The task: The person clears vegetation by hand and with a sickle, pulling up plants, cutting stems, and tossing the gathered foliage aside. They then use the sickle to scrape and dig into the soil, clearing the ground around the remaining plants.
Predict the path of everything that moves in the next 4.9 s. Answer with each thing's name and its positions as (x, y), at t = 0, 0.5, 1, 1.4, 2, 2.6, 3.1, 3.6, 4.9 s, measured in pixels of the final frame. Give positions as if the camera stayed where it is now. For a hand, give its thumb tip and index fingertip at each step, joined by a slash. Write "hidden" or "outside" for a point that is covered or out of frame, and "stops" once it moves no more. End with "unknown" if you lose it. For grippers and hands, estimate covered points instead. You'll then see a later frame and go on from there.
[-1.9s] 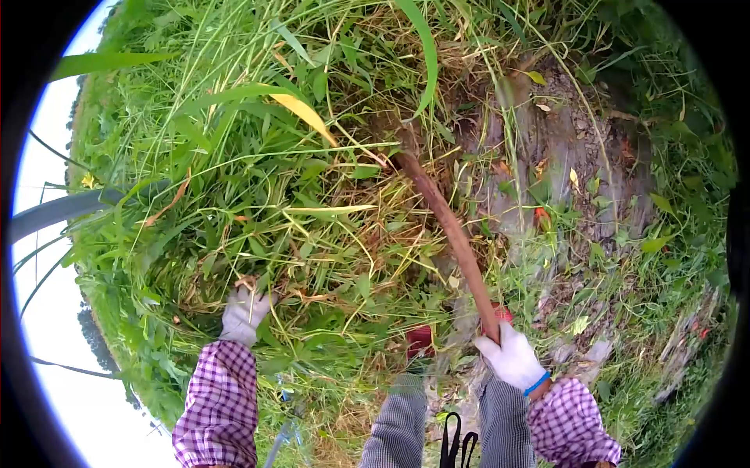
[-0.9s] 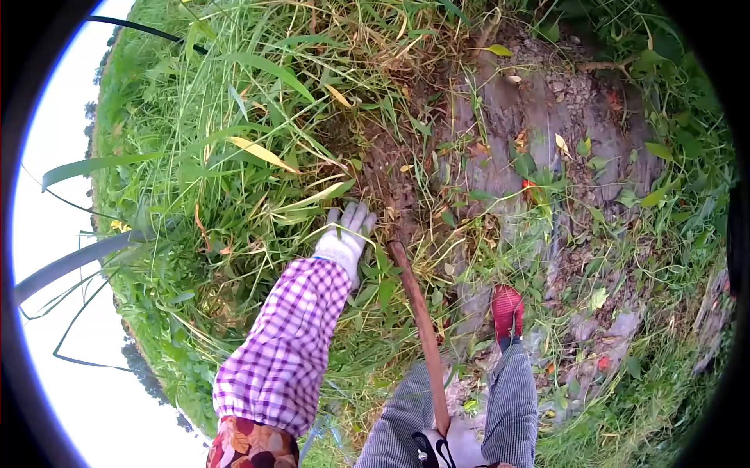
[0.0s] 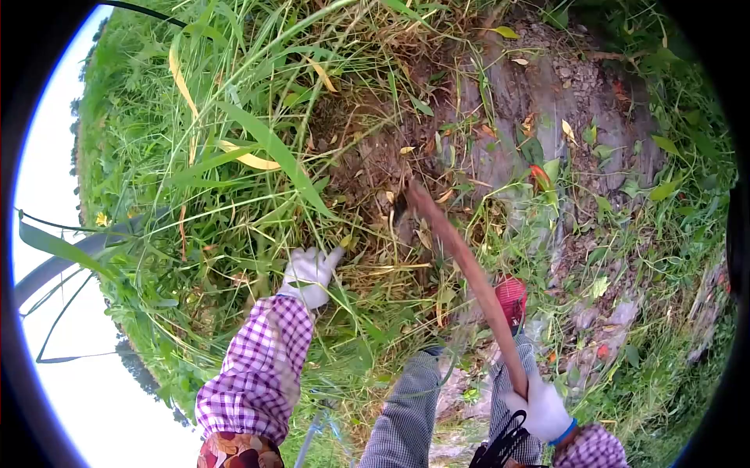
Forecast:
wooden-handled sickle: (466, 263) (412, 318) (384, 191) (398, 246) (397, 269) (326, 169) (390, 182) (353, 253) (368, 251)
bunch of leafy green weeds: (311, 246) (300, 258) (297, 262) (281, 264) (274, 283) (274, 282) (279, 280) (275, 279) (282, 243)
left hand: (328, 275)/(332, 256) (305, 294)/(308, 277) (297, 306)/(297, 280) (274, 290)/(274, 284) (245, 322)/(250, 314) (240, 318)/(242, 309) (250, 316)/(254, 306) (255, 318)/(259, 307) (294, 252)/(277, 240)
right hand: (503, 396)/(522, 384) (441, 394)/(457, 390) (400, 304)/(416, 307) (420, 338)/(439, 337) (429, 361)/(448, 359) (328, 211)/(340, 216) (408, 284)/(426, 286) (376, 326)/(394, 326) (409, 329)/(428, 325)

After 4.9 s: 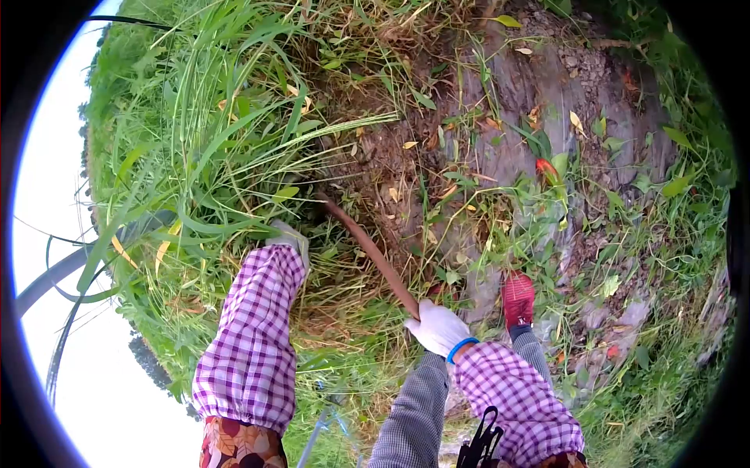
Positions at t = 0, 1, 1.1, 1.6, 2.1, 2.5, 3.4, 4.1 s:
wooden-handled sickle: (369, 248) (367, 272) (391, 299) (328, 238) (389, 299) (337, 255) (346, 315) (373, 294)
bunch of leafy green weeds: (287, 240) (266, 271) (268, 275) (263, 276) (265, 280) (259, 279) (257, 274) (283, 255)
left hand: (298, 249)/(282, 237) (278, 333)/(274, 317) (274, 334)/(273, 316) (278, 335)/(274, 314) (274, 330)/(274, 311) (274, 326)/(275, 308) (263, 290)/(271, 262) (289, 281)/(290, 257)
right hand: (410, 327)/(430, 323) (396, 339)/(414, 342) (419, 368)/(440, 369) (340, 303)/(355, 306) (422, 383)/(448, 378) (364, 334)/(386, 331) (385, 392)/(406, 385) (392, 397)/(409, 398)

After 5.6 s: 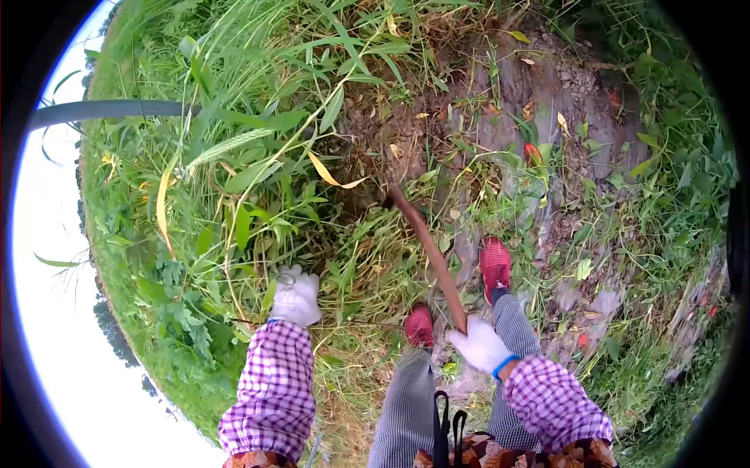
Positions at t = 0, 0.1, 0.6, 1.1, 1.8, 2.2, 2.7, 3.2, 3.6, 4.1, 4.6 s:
wooden-handled sickle: (429, 246) (435, 308) (390, 209) (436, 322) (380, 303) (355, 243) (349, 316) (397, 416) (389, 388) (409, 325) (381, 309)
bunch of leafy green weeds: (299, 240) (287, 259) (272, 263) (267, 269) (281, 265) (286, 264) (296, 266) (312, 358) (326, 362) (326, 356) (323, 363)
left hand: (309, 314)/(305, 291) (293, 338)/(287, 309) (280, 327)/(267, 312) (267, 317)/(256, 303) (277, 330)/(276, 306) (282, 326)/(282, 303) (293, 337)/(292, 315) (340, 450)/(324, 429) (339, 432)/(318, 415) (339, 435)/(320, 417) (334, 442)/(321, 421)
right hand: (451, 340)/(466, 338) (457, 396)/(474, 393) (413, 297)/(426, 298) (452, 413)/(470, 412) (409, 364)/(428, 357) (372, 335)/(393, 332) (373, 377)/(390, 372) outside/(452, 462) (403, 437)/(416, 434) (455, 385)/(471, 376) (413, 383)/(430, 377)

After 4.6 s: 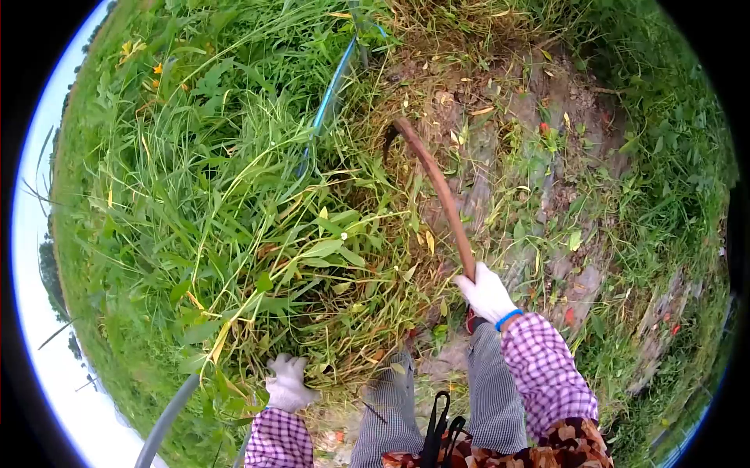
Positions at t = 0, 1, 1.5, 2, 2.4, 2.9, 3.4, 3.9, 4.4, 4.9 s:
wooden-handled sickle: (438, 185) (446, 340) outside outside outside (607, 441) (598, 363) (610, 302) (587, 323) (603, 418)
bunch of leafy green weeds: (299, 302) (313, 280) (590, 298) (657, 445) (587, 448) hidden hidden hidden hidden hidden
clump of long grass blades: hidden hidden hidden hidden (512, 241) (512, 241) (512, 241) (512, 241) (512, 241) (589, 347)
left hand: (318, 394)/(300, 361) (316, 378)/(296, 351) (656, 429)/(676, 377) unknown
right hand: (459, 282)/(473, 283) (449, 408)/(455, 411) outside outside outside (576, 449)/(570, 453) (575, 413)/(575, 409) (581, 336)/(580, 339) (562, 370)/(563, 371) (575, 455)/(577, 454)

